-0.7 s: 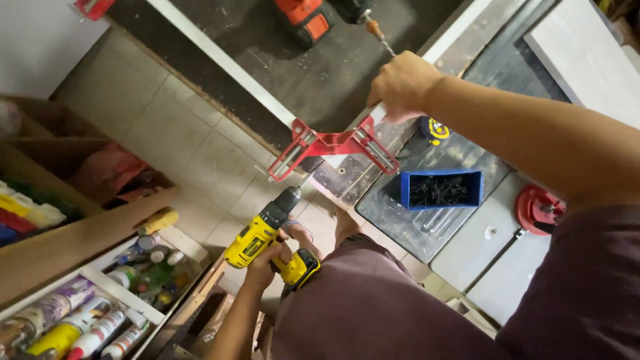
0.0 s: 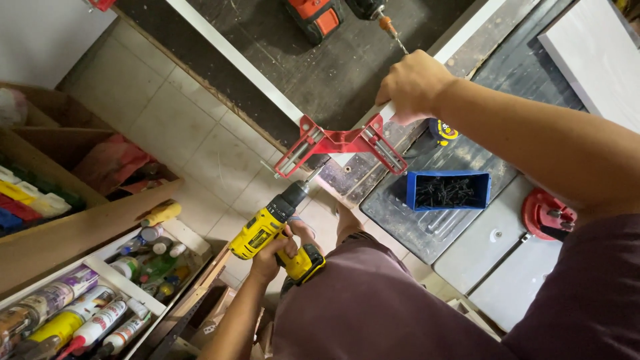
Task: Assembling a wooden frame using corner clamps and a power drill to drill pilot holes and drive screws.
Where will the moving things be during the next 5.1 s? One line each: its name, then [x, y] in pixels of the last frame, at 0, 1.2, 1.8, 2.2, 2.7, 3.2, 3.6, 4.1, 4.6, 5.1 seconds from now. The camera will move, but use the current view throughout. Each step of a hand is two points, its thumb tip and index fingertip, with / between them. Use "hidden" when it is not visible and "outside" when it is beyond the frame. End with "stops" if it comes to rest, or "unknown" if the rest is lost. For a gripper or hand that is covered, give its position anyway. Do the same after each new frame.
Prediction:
yellow cordless drill: [267, 228] [275, 219] [270, 218] [224, 250] [234, 253] [196, 282] [82, 299] outside outside [52, 108]
black screw: hidden hidden hidden hidden hidden hidden [129, 212] [16, 152] [55, 93] [88, 20]
left hand: [288, 237]/[290, 236] [296, 233]/[297, 229] [284, 232]/[289, 227] [245, 261]/[253, 249] [256, 262]/[262, 278] [223, 290]/[230, 287] [111, 303]/[98, 302] [17, 268]/outside outside [70, 125]/[63, 134]
right hand: [403, 104]/[399, 112] [407, 99]/[406, 111] [398, 103]/[386, 100] [455, 176]/[452, 178] [452, 191]/[457, 190] [400, 205]/[401, 200] [130, 222]/[133, 202] [13, 162]/[14, 157] [51, 100]/[47, 89] [86, 16]/[83, 12]

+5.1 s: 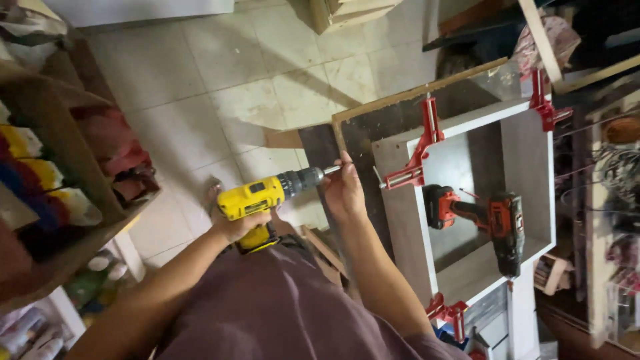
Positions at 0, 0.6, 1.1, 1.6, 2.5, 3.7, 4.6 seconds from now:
yellow cordless drill: [264, 195] [301, 188] [305, 189] [309, 185] [311, 179] [305, 199] [311, 196]
black screw: [346, 165] [387, 150] [387, 150] [388, 149] [393, 141] [393, 162] [394, 161]
left hand: [276, 218]/[264, 222] [309, 204]/[298, 170] [313, 203]/[303, 176] [315, 200]/[306, 172] [300, 194]/[306, 165] [291, 179]/[315, 200] [313, 188]/[320, 196]
right hand: [349, 165]/[344, 156] [382, 153]/[379, 147] [383, 153]/[381, 150] [387, 152]/[384, 148] [442, 149]/[437, 125] [426, 150]/[417, 134] [422, 149]/[419, 134]

